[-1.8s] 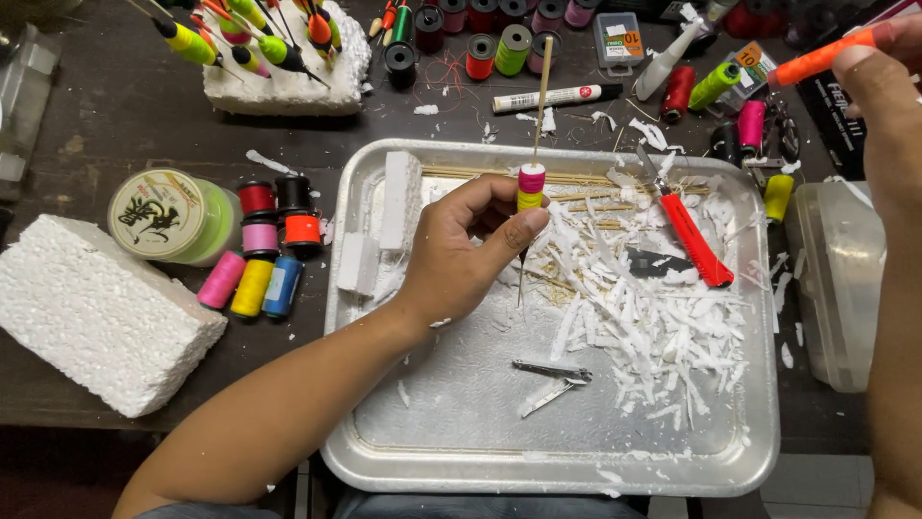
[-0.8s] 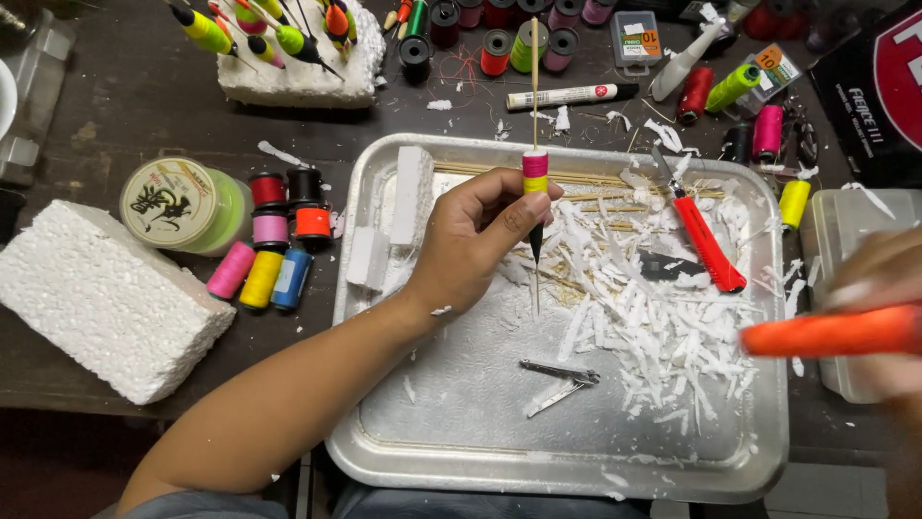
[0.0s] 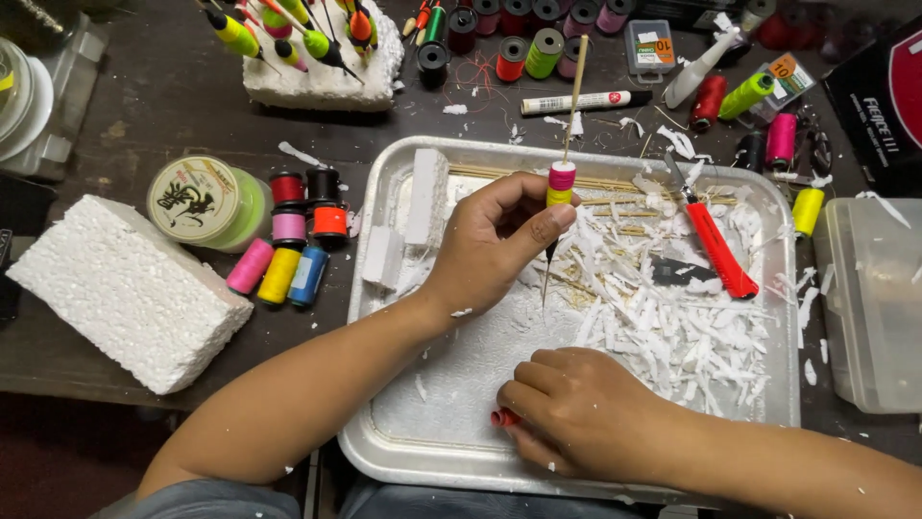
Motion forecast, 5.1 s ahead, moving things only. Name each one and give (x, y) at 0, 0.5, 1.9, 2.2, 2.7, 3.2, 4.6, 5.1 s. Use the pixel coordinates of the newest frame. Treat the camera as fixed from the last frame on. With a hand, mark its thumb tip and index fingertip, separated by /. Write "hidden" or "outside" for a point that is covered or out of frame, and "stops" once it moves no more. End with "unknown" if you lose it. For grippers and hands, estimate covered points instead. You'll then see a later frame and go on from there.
pink, yellow and black fishing float on a wooden stem: (559, 198) (571, 208) (869, 240) (877, 244) (875, 236) (840, 233) (680, 283) (642, 295)
left hand: (568, 214)/(569, 208) (580, 228)/(586, 209) (622, 322)/(594, 303) (657, 291)/(630, 269) (638, 267)/(633, 267) (613, 253)/(609, 256) (663, 188)/(640, 207) (665, 199)/(630, 218)
right hand: (508, 422)/(524, 411) (658, 239)/(655, 247) outside/(875, 170) outside/(912, 183) outside/(907, 186) outside/(881, 174) (777, 145)/(704, 188) (723, 182)/(717, 153)

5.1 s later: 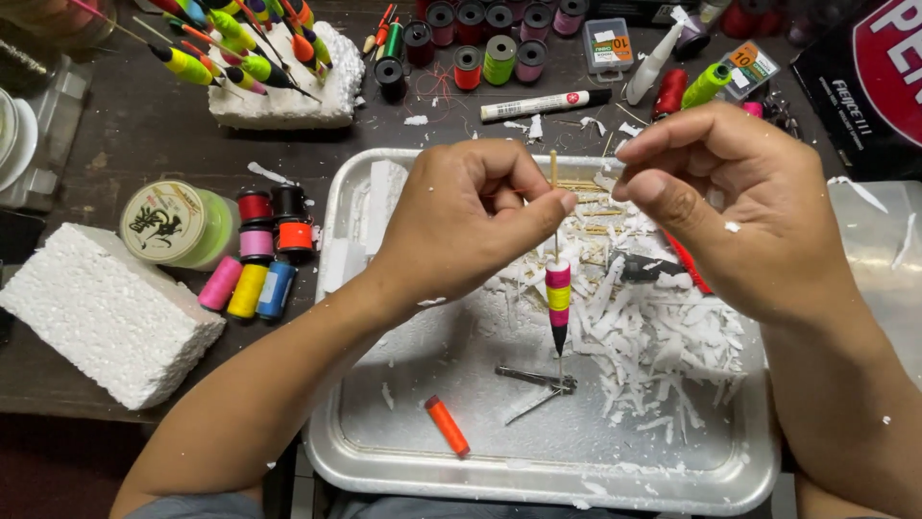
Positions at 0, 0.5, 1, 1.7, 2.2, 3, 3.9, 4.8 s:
pink, yellow and black fishing float on a wooden stem: (559, 297) (592, 352) (557, 331) (581, 264) (593, 234) (627, 252) (603, 212) (599, 206)
left hand: (575, 200)/(542, 221) (613, 267)/(587, 280) (613, 238)/(586, 254) (580, 204)/(575, 209) (573, 234)/(563, 227) (568, 267)/(544, 275) (499, 220)/(532, 200) (563, 227)/(558, 229)
right hand: (630, 180)/(628, 151) (593, 282)/(588, 250) (654, 163)/(673, 145) (585, 220)/(611, 194) (582, 246)/(582, 206) (594, 219)/(600, 228) (595, 223)/(600, 232) (588, 219)/(589, 226)

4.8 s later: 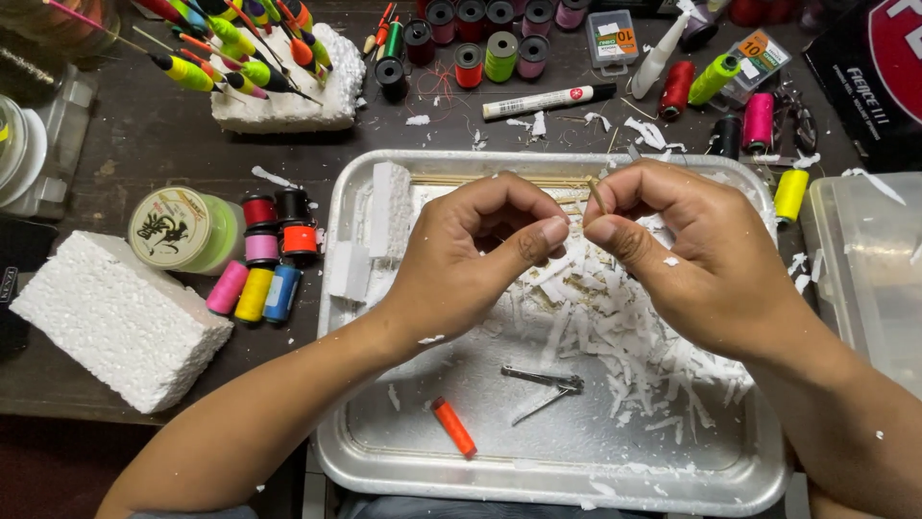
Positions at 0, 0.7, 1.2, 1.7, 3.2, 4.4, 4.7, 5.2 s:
pink, yellow and black fishing float on a wooden stem: (601, 206) (608, 262) (613, 304) (602, 289) (596, 189) (589, 188) (597, 196) (589, 191)
left hand: (563, 229)/(559, 231) (528, 245)/(570, 176) (433, 260)/(432, 263) (556, 266)/(557, 239) (573, 199)/(569, 209) stops
right hand: (589, 220)/(591, 227) (573, 304)/(576, 319) (557, 263)/(578, 282) (562, 246)/(568, 257) (586, 210)/(623, 164) (586, 205)/(601, 186) (600, 209)/(609, 191) (589, 215)/(598, 193)

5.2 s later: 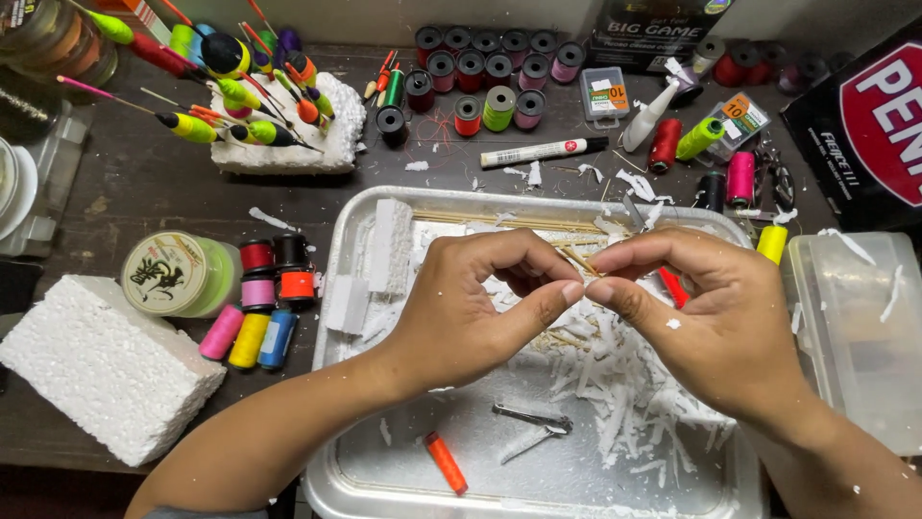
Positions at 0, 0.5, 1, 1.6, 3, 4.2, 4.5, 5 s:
pink, yellow and black fishing float on a wooden stem: (592, 271) (588, 272) (588, 271) (594, 268) (586, 280) (645, 336) (646, 336) (587, 268)
left hand: (581, 288)/(577, 293) (574, 280)/(567, 285) (580, 282)/(576, 288) (584, 287)/(571, 281) (584, 289)/(569, 298) (597, 310)/(593, 314) (592, 299)/(575, 311) (596, 318)/(580, 242)
right hand: (592, 290)/(599, 267) (579, 284)/(593, 257) (590, 282)/(586, 261) (597, 279)/(588, 258) (590, 295)/(589, 283) (613, 251)/(602, 273) (613, 249)/(598, 274) (597, 267)/(594, 273)

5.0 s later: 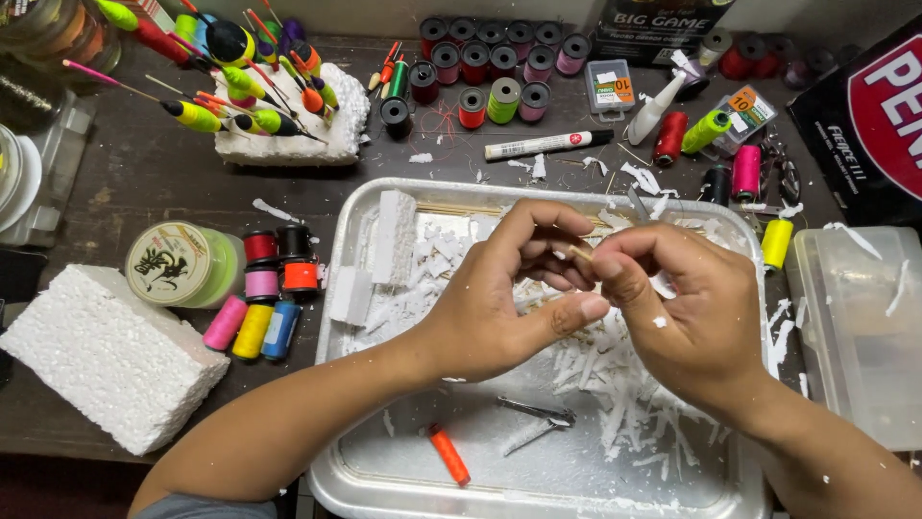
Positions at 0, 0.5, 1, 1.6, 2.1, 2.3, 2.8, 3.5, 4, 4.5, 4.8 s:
pink, yellow and black fishing float on a wooden stem: (591, 259) (584, 274) (646, 281) (664, 279) (654, 274) (658, 278) (596, 254) (587, 261) (591, 276) stops
left hand: (600, 308)/(584, 233) (593, 291)/(595, 266) (582, 278)/(576, 265) (576, 267)/(574, 257) (573, 266)/(571, 257) (573, 262)/(577, 253) (571, 262)/(571, 251) (570, 262)/(571, 256) (575, 273)/(584, 261) stops
right hand: (601, 258)/(597, 265) (593, 276)/(590, 294) (577, 279)/(595, 267) (597, 259)/(608, 261) (602, 256)/(610, 260) (601, 254)/(610, 261) (605, 257)/(608, 262) (609, 264)/(594, 286) (590, 286)/(599, 287) (603, 274)/(590, 300) (603, 275)/(591, 306)

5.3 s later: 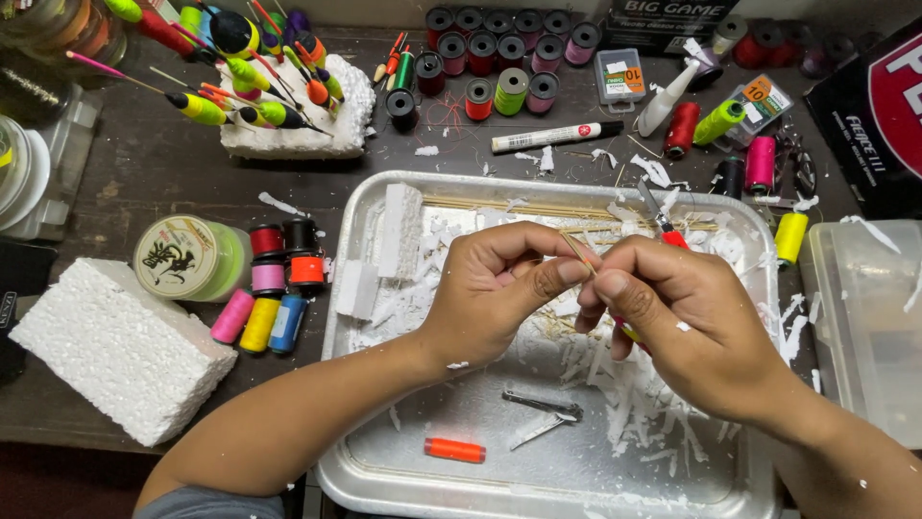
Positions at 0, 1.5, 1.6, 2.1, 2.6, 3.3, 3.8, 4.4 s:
pink, yellow and black fishing float on a wooden stem: (630, 329) (572, 332) (567, 332) (565, 349) (574, 372) (573, 379) stops
metal nail clipper: (545, 407) (545, 407) (545, 407) (534, 373) (737, 287) (629, 304) (618, 299) (618, 301)
left hand: (579, 270)/(588, 261) (552, 233)/(555, 222) (552, 230)/(562, 217) (556, 248)/(566, 228) (571, 262)/(582, 250) (576, 268)/(594, 245) (577, 275)/(588, 247) (577, 278)/(591, 251)
right hand: (604, 276)/(590, 306) (585, 413)/(592, 398) (550, 460)/(552, 426) (576, 396)/(567, 385) (735, 331)/(830, 207) (633, 313)/(779, 289) (623, 309)/(767, 294) (633, 305)/(765, 286)

